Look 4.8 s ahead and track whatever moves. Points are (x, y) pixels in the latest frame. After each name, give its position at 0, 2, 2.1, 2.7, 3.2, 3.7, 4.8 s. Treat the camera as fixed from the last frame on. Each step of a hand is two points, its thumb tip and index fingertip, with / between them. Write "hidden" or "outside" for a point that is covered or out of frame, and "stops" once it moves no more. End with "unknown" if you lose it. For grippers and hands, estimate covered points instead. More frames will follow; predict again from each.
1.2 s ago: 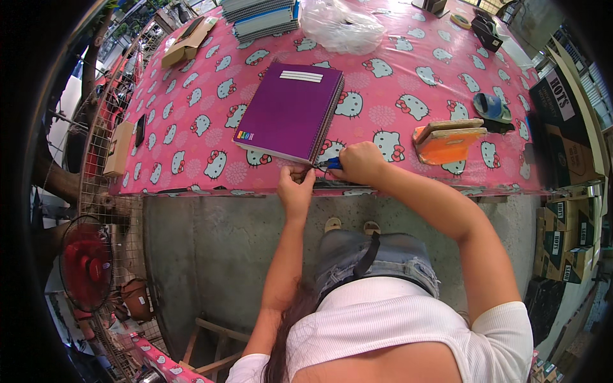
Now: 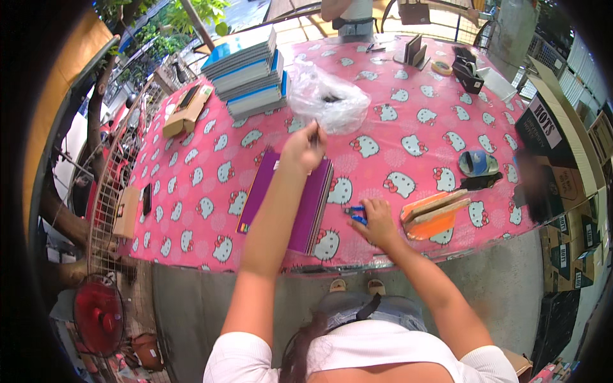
blue-handled cutting pliers: (359, 214) (331, 250) (332, 249) (330, 252) stops
left hand: (311, 121)/(316, 121) (317, 219)/(322, 202) (317, 218)/(323, 202) (316, 225)/(325, 205) (316, 225)/(325, 210) (316, 225)/(324, 211) (314, 230)/(321, 214)
right hand: (351, 221)/(364, 201) (332, 256)/(327, 236) (331, 255)/(326, 236) (332, 258)/(331, 240) (331, 255)/(329, 239) (332, 255)/(331, 241) (327, 258)/(331, 242)

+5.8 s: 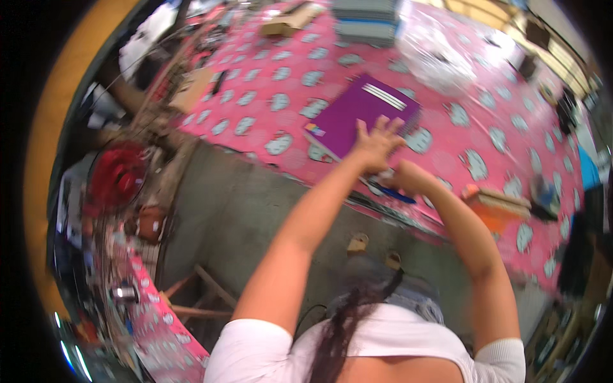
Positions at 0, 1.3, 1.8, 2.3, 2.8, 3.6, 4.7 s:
stack of spiral notebooks with purple cover: (362, 120) (349, 118) (332, 119) (346, 119) (355, 122) (345, 125) (347, 122)
blue-handled cutting pliers: (389, 190) hidden hidden (431, 171) (430, 174) (429, 179) (376, 172)
left hand: (390, 171)/(401, 143) (376, 156)/(380, 162) (319, 78)/(322, 80) (320, 89)/(327, 97) (308, 120)/(318, 130) (331, 160)/(329, 157) (356, 178)/(350, 175)
right hand: (379, 183)/(394, 184) (359, 82)/(359, 89) (375, 141)/(372, 146) (377, 148)/(372, 152) (402, 127)/(396, 124) (434, 189)/(443, 162) (372, 181)/(379, 160)

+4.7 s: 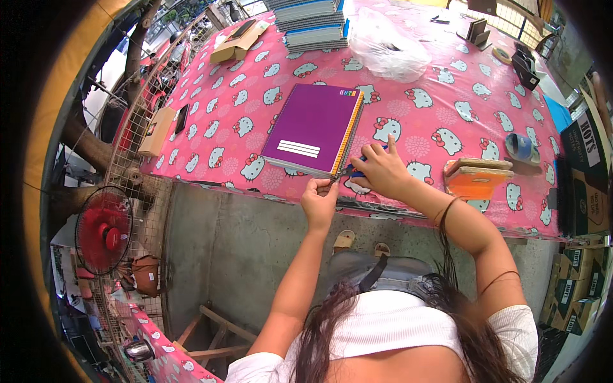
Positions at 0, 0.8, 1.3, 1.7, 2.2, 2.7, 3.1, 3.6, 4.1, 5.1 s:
blue-handled cutting pliers: (354, 171) (360, 172) (354, 177) (353, 174) (355, 174) (354, 177) (354, 175) (382, 169) (428, 155) (357, 170)
left hand: (336, 182)/(329, 181) (333, 182)/(325, 184) (331, 183)/(322, 184) (335, 182)/(323, 182) (332, 184)/(321, 184) (336, 184)/(324, 185) (336, 185)/(325, 188) (349, 186)/(339, 187) (369, 28)/(356, 41) (349, 147)/(349, 129)
right hand: (352, 181)/(354, 159) (355, 184)/(373, 165) (354, 188)/(371, 175) (351, 184)/(366, 164) (355, 184)/(368, 165) (355, 187)/(371, 178) (355, 184)/(367, 163) (376, 173)/(386, 171) (412, 155)/(400, 156) (355, 185)/(356, 166)

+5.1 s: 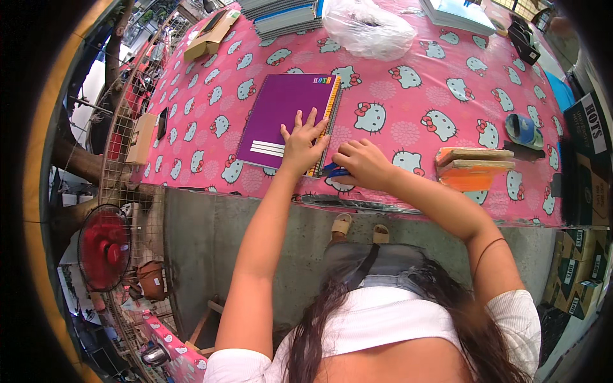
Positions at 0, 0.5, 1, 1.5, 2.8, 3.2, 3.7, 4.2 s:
blue-handled cutting pliers: (334, 170) (336, 170) (344, 176) (337, 168) (342, 171) (339, 173) (338, 170) (348, 176)
left hand: (328, 139)/(328, 119) (328, 139)/(327, 120) (331, 145)/(331, 117) (325, 148)/(329, 117) (324, 154)/(334, 120) stops
right hand: (337, 182)/(337, 161) (340, 181)/(341, 160) (329, 172)/(345, 173) (333, 179)/(340, 159) (344, 181)/(342, 157) (337, 178)/(348, 168) (342, 181)/(338, 158) (331, 177)/(347, 170)

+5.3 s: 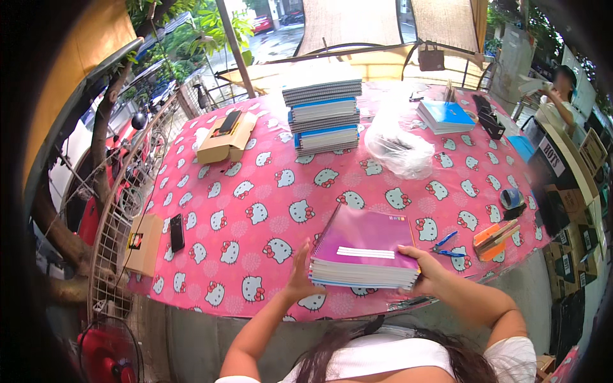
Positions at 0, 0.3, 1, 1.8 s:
stack of spiral notebooks with purple cover: (365, 249) (383, 218) (377, 202) (322, 75)
left hand: (329, 274)/(315, 243) (354, 233)/(341, 206) (353, 229)/(345, 208) (297, 63)/(288, 71)
right hand: (402, 244)/(392, 254) (438, 234)/(424, 223) (386, 231)/(398, 209) (342, 54)/(362, 48)

